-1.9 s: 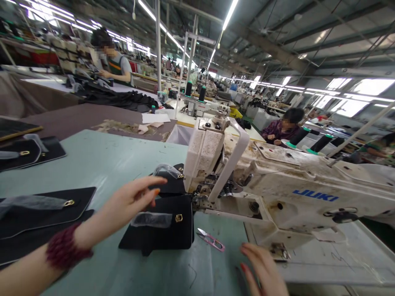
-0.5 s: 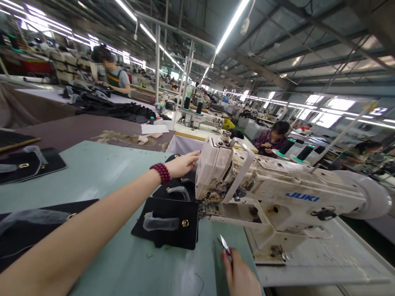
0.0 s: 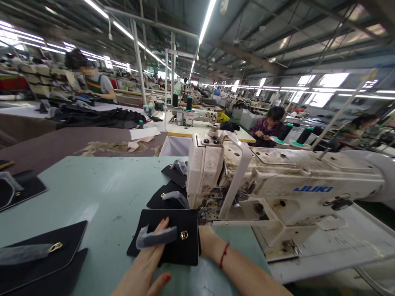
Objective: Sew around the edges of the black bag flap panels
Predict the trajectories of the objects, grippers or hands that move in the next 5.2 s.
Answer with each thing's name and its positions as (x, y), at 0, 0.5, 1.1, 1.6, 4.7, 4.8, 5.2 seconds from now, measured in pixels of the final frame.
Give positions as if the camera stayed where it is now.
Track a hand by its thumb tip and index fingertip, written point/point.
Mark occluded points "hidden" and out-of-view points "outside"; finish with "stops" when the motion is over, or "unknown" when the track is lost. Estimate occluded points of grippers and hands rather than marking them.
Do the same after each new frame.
black flap panel with wrapped handle: (165, 237) (156, 237) (154, 245) (157, 234) (178, 219) (179, 219) (164, 222)
left hand: (165, 263)/(168, 233) (177, 240)/(184, 214) (180, 243)/(184, 219) (181, 231)/(182, 212) unknown

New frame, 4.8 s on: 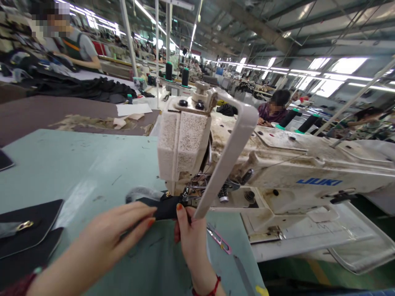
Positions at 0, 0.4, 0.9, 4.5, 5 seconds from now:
black flap panel with wrapped handle: (154, 209) (139, 211) (136, 214) (151, 247) (149, 258)
left hand: (154, 231)/(161, 229) (171, 212)/(176, 219) (172, 212)/(173, 222) (177, 204)/(181, 208) (135, 255)/(134, 240)
right hand: (179, 204)/(178, 226) (179, 204)/(178, 226) (179, 212)/(178, 225) unknown

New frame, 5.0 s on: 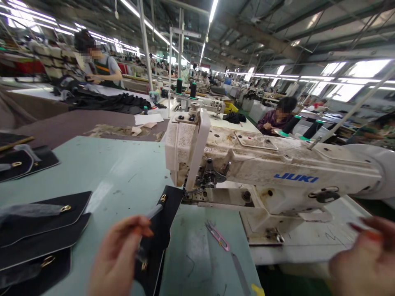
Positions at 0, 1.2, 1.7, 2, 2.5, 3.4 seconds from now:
black flap panel with wrapped handle: (156, 234) (165, 238) (165, 238) (165, 237) (165, 231) (168, 225)
left hand: (146, 228)/(145, 220) (177, 220)/(177, 221) (175, 222)/(174, 227) (176, 220)/(177, 225) unknown

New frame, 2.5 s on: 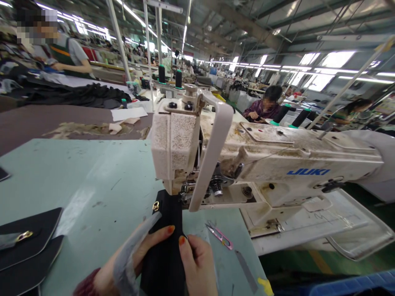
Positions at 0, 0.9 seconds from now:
right hand: (183, 237)/(181, 259) (182, 212)/(183, 228)

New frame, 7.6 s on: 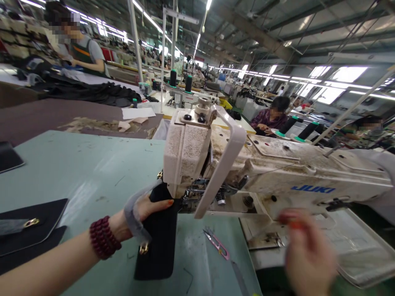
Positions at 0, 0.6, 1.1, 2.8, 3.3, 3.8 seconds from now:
black flap panel with wrapped handle: (159, 230) (157, 230) (158, 228) (160, 225) (168, 222) (168, 224)

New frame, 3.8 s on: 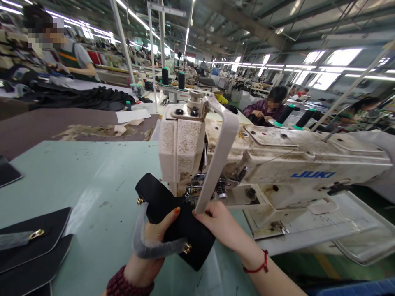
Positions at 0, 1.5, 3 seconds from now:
black flap panel with wrapped handle: (173, 222) (171, 222) (159, 224)
right hand: (193, 212)/(194, 222) (187, 212)/(187, 228) (183, 227)/(174, 240)

